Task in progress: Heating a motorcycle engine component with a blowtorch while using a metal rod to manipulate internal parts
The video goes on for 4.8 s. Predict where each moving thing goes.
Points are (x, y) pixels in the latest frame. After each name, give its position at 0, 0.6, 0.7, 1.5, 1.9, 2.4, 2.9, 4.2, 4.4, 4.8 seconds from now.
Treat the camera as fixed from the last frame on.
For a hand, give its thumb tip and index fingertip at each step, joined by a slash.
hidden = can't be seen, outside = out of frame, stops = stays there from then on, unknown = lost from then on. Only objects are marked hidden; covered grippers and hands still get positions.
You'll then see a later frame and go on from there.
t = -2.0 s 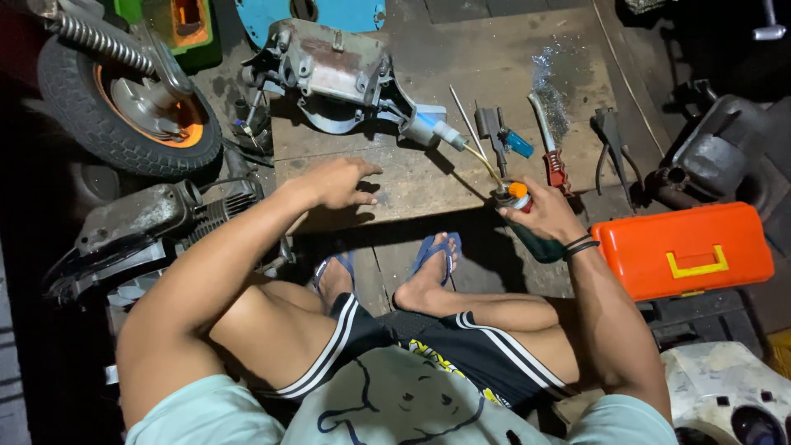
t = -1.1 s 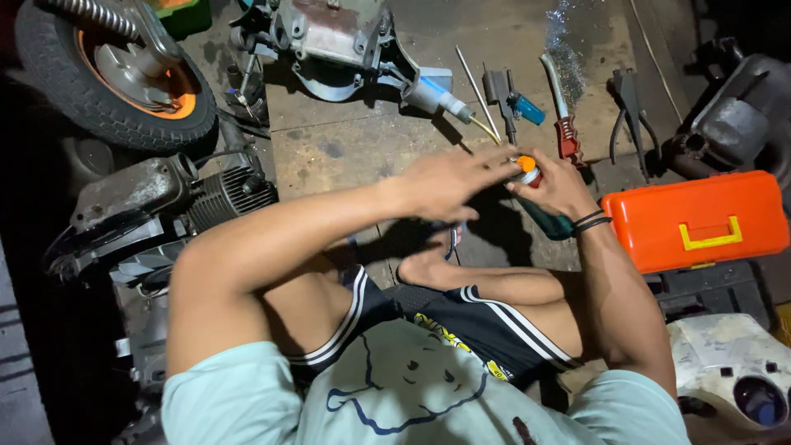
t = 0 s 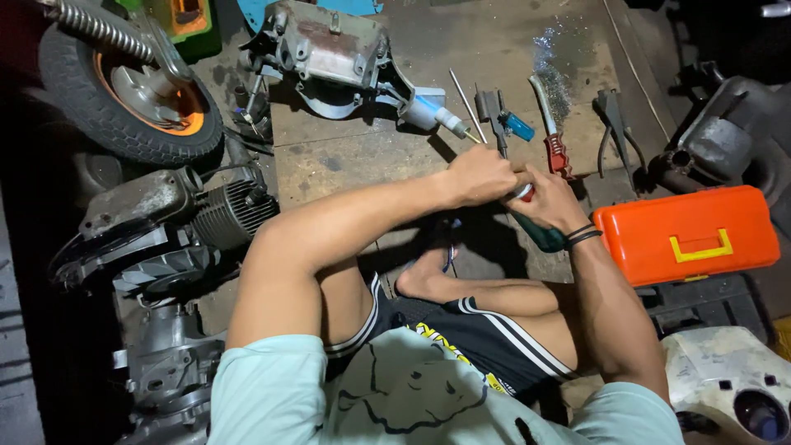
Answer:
left hand: (517, 205)/(502, 187) (515, 192)/(502, 185) (517, 191)/(502, 186) (513, 189)/(504, 188) (510, 185)/(505, 185) (507, 186)/(501, 189) (508, 188)/(524, 183) (514, 197)/(518, 184) (510, 191)/(519, 185) (510, 190)/(523, 185)

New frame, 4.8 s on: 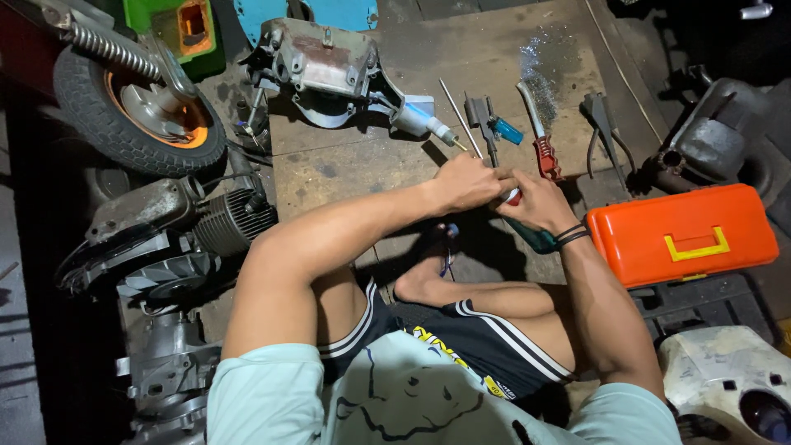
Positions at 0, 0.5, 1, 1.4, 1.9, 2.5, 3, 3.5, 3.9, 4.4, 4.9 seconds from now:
left hand: (498, 191)/(511, 186) (499, 190)/(509, 186) (501, 194)/(508, 186) (509, 206)/(506, 185) (507, 203)/(491, 188) (500, 192)/(506, 187) (498, 189)/(506, 185) (506, 198)/(508, 186) (511, 204)/(506, 186) (505, 199)/(504, 186) (510, 207)/(500, 186)

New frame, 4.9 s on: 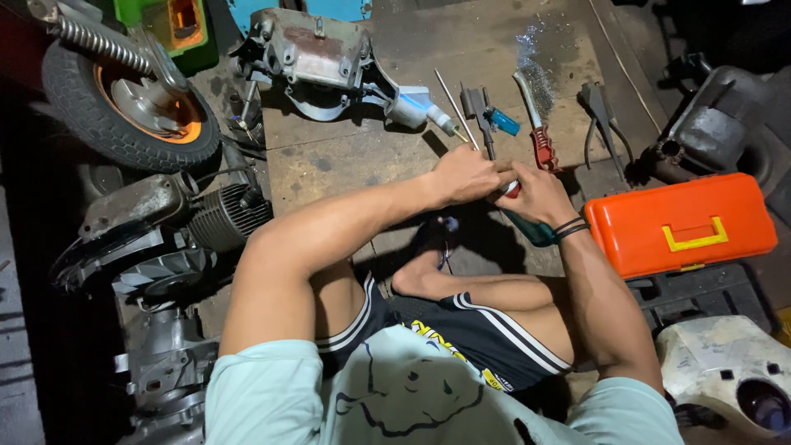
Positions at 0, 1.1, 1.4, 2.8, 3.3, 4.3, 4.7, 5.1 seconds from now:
blowtorch with teal gas canister: (508, 188) (508, 187) (508, 188) (509, 190) (507, 190) (492, 175) stops
left hand: (507, 199)/(497, 178) (508, 198)/(500, 177) (505, 197)/(500, 177) (507, 202)/(498, 179) (503, 193)/(499, 177) (492, 192)/(484, 164) stops
right hand: (494, 203)/(507, 176) (497, 200)/(509, 175) (497, 201)/(509, 171) (496, 202)/(506, 171) (494, 200)/(507, 174) (480, 193)/(491, 157) stops

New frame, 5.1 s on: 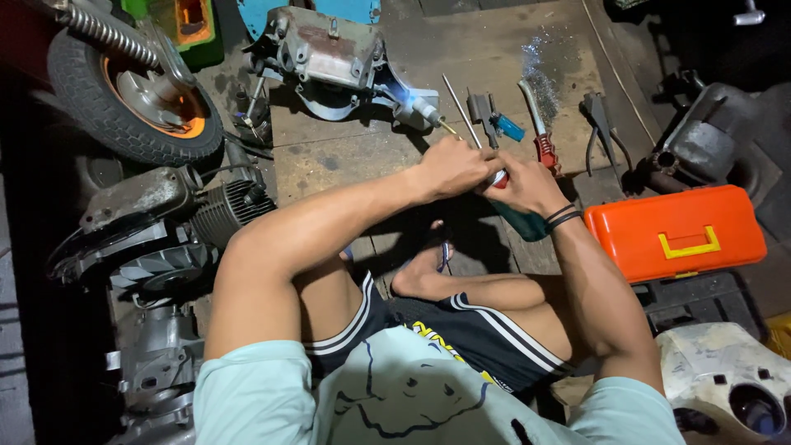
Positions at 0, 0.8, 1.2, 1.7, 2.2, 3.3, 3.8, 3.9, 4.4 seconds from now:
right hand: (484, 193)/(493, 158) (485, 195)/(494, 162) (487, 194)/(495, 161) (485, 197)/(496, 159) (485, 194)/(492, 159) (484, 196)/(495, 158) (488, 194)/(497, 162) (487, 197)/(497, 165) (493, 200)/(505, 170)

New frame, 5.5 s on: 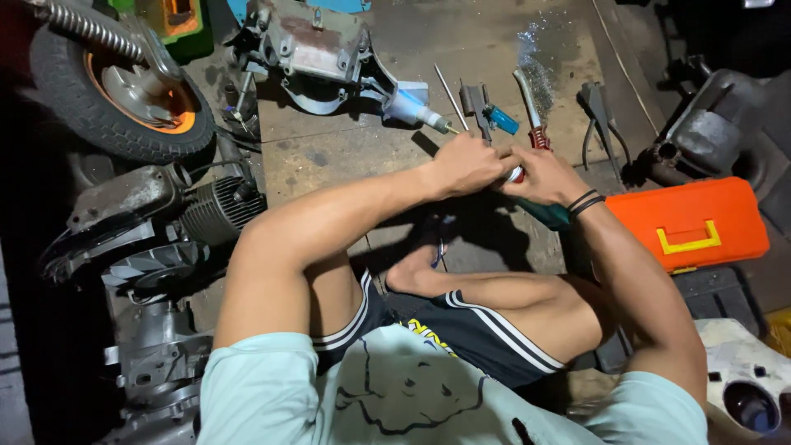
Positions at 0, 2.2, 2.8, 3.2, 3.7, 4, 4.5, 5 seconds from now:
blowtorch with teal gas canister: (513, 174) (522, 118) (491, 74) (482, 81) (485, 89) (480, 80) (476, 82) (481, 87)
grey cast metal housing: (316, 52) hidden (282, 12) (295, 9) (300, 4) outside stops
right hand: (504, 189)/(512, 164) (512, 131)/(516, 97) (484, 80)/(492, 53) (473, 90)/(473, 66) (475, 101)/(476, 81) (472, 95)/(473, 76) (465, 97)/(471, 80) (471, 108)/(480, 87)

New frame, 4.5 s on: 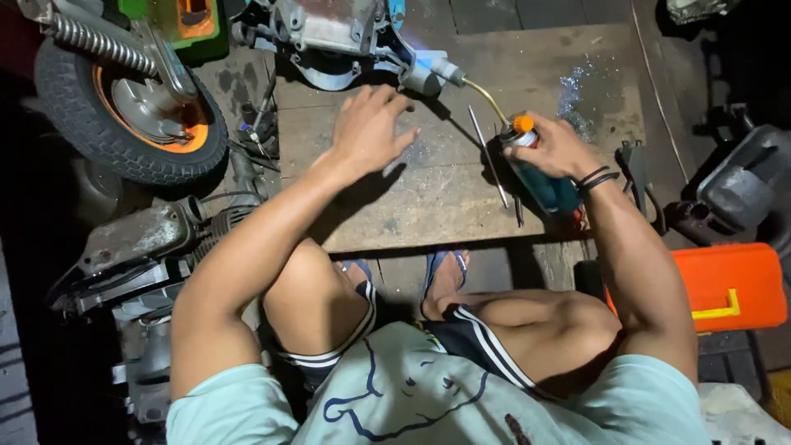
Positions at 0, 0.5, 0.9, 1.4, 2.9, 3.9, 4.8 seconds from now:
blowtorch with teal gas canister: (519, 136) (523, 142) (514, 143) (526, 147) (502, 131) (516, 140) (523, 142)
left hand: (417, 132)/(408, 106) (403, 143)/(397, 126) (393, 163)/(387, 143) (410, 163)/(407, 143) (397, 166)/(399, 142) stops
right hand: (506, 152)/(512, 131) (511, 163)/(521, 139) (505, 165)/(515, 143) (515, 167)/(526, 144) (490, 152)/(501, 130) (507, 159)/(515, 137) (513, 162)/(521, 142)

